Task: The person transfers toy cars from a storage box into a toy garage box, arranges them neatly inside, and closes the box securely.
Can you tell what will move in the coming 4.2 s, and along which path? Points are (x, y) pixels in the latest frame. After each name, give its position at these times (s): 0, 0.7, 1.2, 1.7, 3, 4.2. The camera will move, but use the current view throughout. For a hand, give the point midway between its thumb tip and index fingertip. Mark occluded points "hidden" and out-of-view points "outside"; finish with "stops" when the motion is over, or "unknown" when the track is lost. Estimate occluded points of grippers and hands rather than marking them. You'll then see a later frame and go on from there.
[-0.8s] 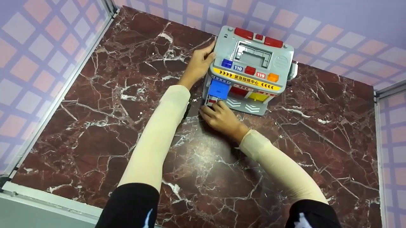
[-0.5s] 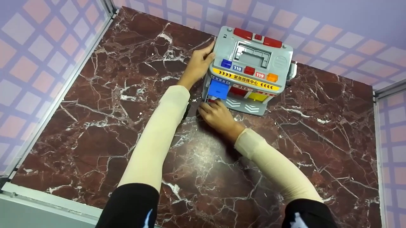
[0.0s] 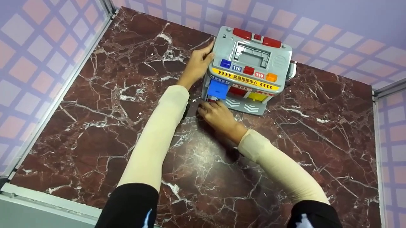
right hand: (201, 108) (202, 109) (203, 107) (204, 104) (208, 108) (210, 103)

